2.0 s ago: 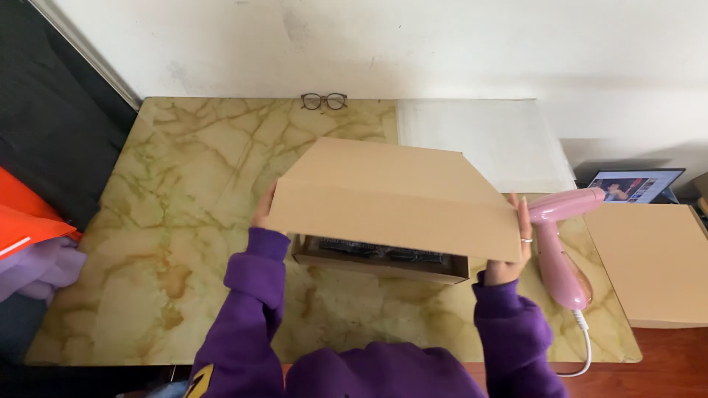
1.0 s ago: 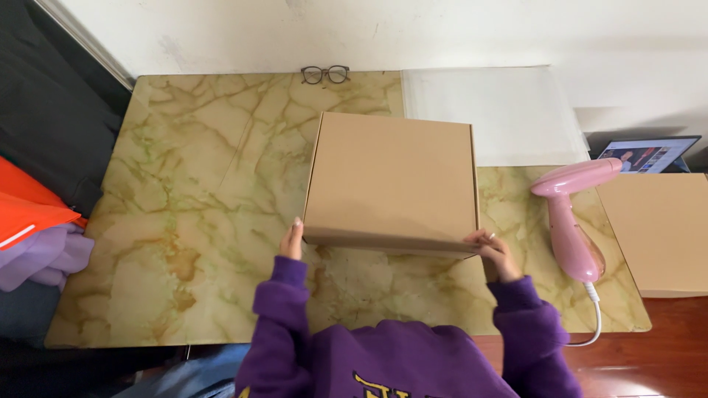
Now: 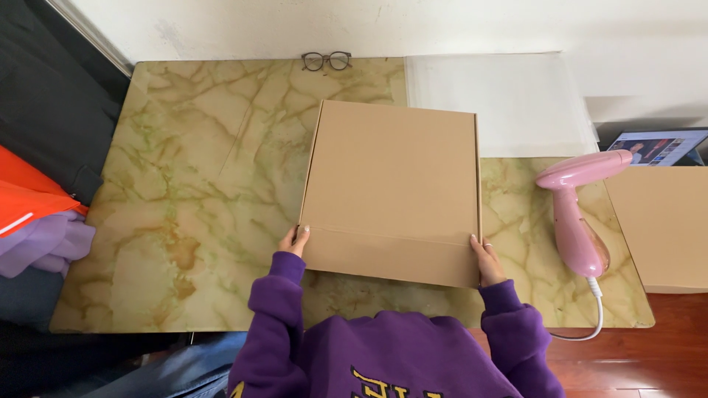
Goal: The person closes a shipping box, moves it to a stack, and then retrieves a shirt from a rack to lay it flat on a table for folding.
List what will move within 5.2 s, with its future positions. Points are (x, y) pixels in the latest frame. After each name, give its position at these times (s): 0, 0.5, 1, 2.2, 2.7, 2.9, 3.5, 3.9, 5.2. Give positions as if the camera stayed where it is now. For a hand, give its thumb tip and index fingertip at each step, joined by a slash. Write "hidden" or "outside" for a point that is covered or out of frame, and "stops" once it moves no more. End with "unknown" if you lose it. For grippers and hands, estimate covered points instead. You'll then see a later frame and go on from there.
brown cardboard shipping box: (393, 191) (392, 192) (389, 191) (390, 188) (391, 185) (393, 185) (394, 178) (395, 176) (530, 239)
left hand: (310, 225)/(299, 222) (313, 223)/(301, 223) (312, 223)/(295, 222) (314, 223)/(296, 221) (312, 220)/(293, 220) (328, 234)/(311, 208) (319, 229)/(299, 213) (303, 186)/(305, 200) (388, 227)/(395, 217)
right hand: (468, 234)/(475, 232) (456, 240)/(472, 234) (453, 243)/(466, 237) (449, 242)/(470, 237) (448, 246)/(474, 238) (445, 252)/(477, 220) (456, 251)/(491, 223) (486, 204)/(480, 225) outside/(611, 379)

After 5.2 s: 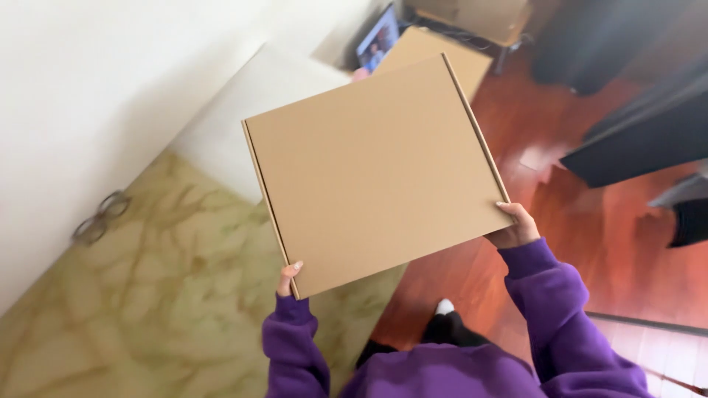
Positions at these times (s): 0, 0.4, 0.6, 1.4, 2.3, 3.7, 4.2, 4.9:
brown cardboard shipping box: (374, 175) (639, 92) outside outside outside (495, 15) (504, 9) (502, 6)
left hand: (298, 269)/(296, 256) (419, 181)/(419, 178) (475, 154)/(472, 151) (468, 87)/(449, 107) (423, 118)/(419, 115) (440, 120)/(437, 118) (442, 122)/(440, 119) (438, 114)/(441, 110)
right hand: (502, 205)/(484, 197) outside/(670, 170) outside/(679, 145) (527, 47)/(519, 74) (477, 44)/(482, 62) (468, 77)/(470, 94) (472, 75)/(472, 89) (491, 61)/(482, 75)

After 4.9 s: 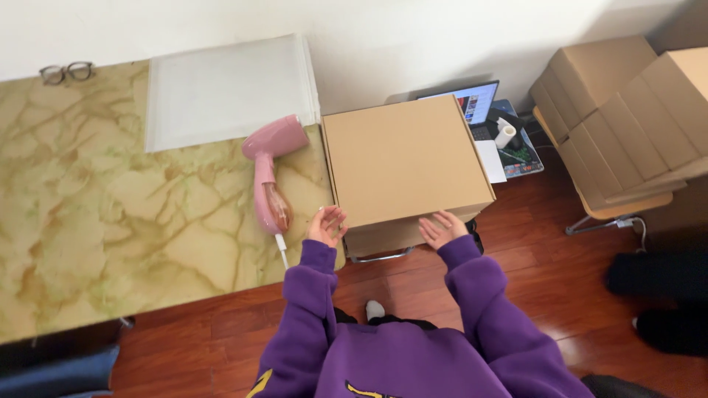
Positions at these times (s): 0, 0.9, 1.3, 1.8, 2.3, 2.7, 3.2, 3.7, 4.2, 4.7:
left hand: (323, 209)/(333, 209) (490, 246)/(491, 253) outside outside outside outside outside outside outside outside
right hand: (439, 210)/(436, 215) outside outside outside outside outside outside outside outside outside

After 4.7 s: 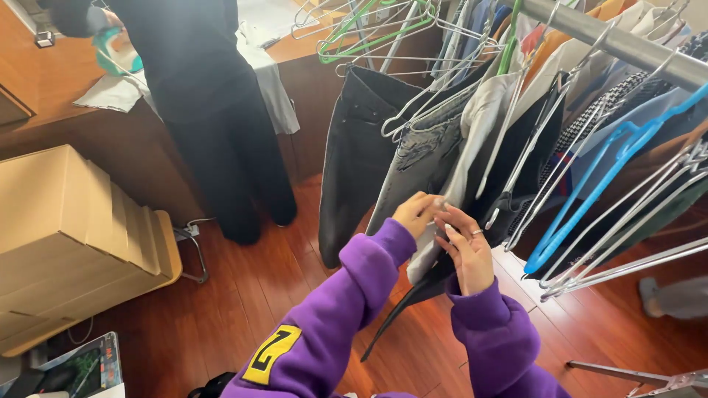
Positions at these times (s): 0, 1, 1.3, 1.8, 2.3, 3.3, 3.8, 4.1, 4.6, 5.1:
light gray collared shirt: (462, 166) (444, 178) (448, 179) (471, 193) (457, 188) (465, 196) (468, 210) (487, 219) (486, 204) (487, 153)
left hand: (440, 203)/(444, 201) (425, 198)/(425, 190) (423, 205)/(419, 197) (469, 252)/(470, 245) (415, 221)/(412, 217) (451, 259)/(440, 259) (455, 164)/(455, 168) (495, 158)/(476, 133) (510, 190)/(498, 171) (460, 180)/(462, 179)
right hand: (447, 229)/(449, 207) (457, 228)/(456, 208) (477, 234)/(477, 221) (496, 256)/(498, 241) (494, 260)/(504, 242) (459, 196)/(468, 195) (462, 208)/(459, 194) (498, 222)/(486, 211) (487, 210)/(481, 221) (460, 208)/(453, 220)

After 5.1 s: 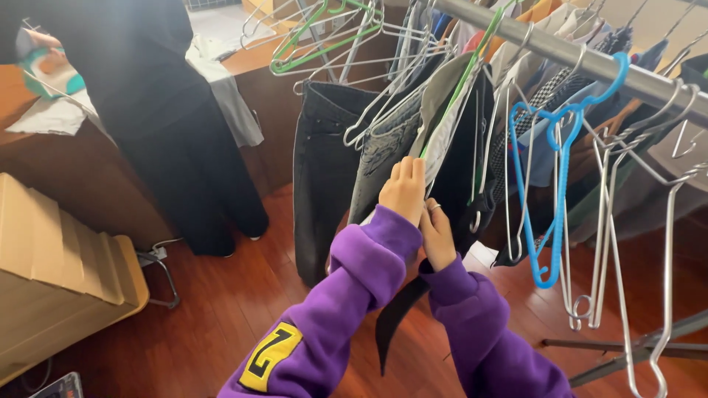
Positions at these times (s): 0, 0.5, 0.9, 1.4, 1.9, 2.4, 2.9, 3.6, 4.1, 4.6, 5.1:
light gray collared shirt: (434, 149) (423, 182) (382, 266) (354, 287) (341, 259) (350, 254) (346, 266) (334, 278) (298, 275) (294, 268) (321, 291)
green plastic hanger: (459, 86) (459, 86) (459, 86) (459, 86) (459, 86) (462, 98) (445, 108) (451, 131) (423, 95) (415, 120) (415, 120)
black pants on a hanger: (465, 177) (465, 177) (465, 177) (465, 177) (465, 177) (465, 177) (465, 177) (430, 212) (418, 161) (406, 258) (406, 258)
left hand: (416, 178)/(418, 176) (420, 210)/(421, 199) (350, 205)/(350, 209) (316, 208)/(319, 203) (331, 208)/(335, 206) (327, 198)/(331, 193) (327, 209)/(328, 203) (308, 213)/(312, 206) (276, 212)/(282, 203) (279, 209)/(285, 201) (299, 231)/(304, 220)
right hand: (421, 205)/(415, 216) (413, 228)/(408, 223) (416, 237)/(419, 248) (396, 250)/(398, 243) (418, 175)/(446, 136) (404, 178)/(435, 143) (429, 228)/(439, 208) (443, 200)/(468, 173) (379, 159)/(395, 135) (370, 184)/(396, 160) (404, 217)/(417, 204)

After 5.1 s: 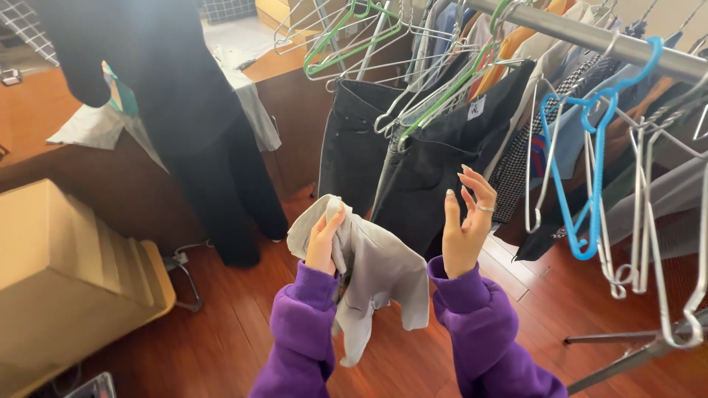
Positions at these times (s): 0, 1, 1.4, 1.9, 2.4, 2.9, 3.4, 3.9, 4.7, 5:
light gray collared shirt: (367, 269) outside outside outside outside outside outside outside hidden hidden
left hand: (346, 212)/(347, 204) outside outside outside outside outside outside outside unknown
right hand: (449, 192)/(463, 179) outside/(460, 395) outside outside outside outside outside outside outside unknown

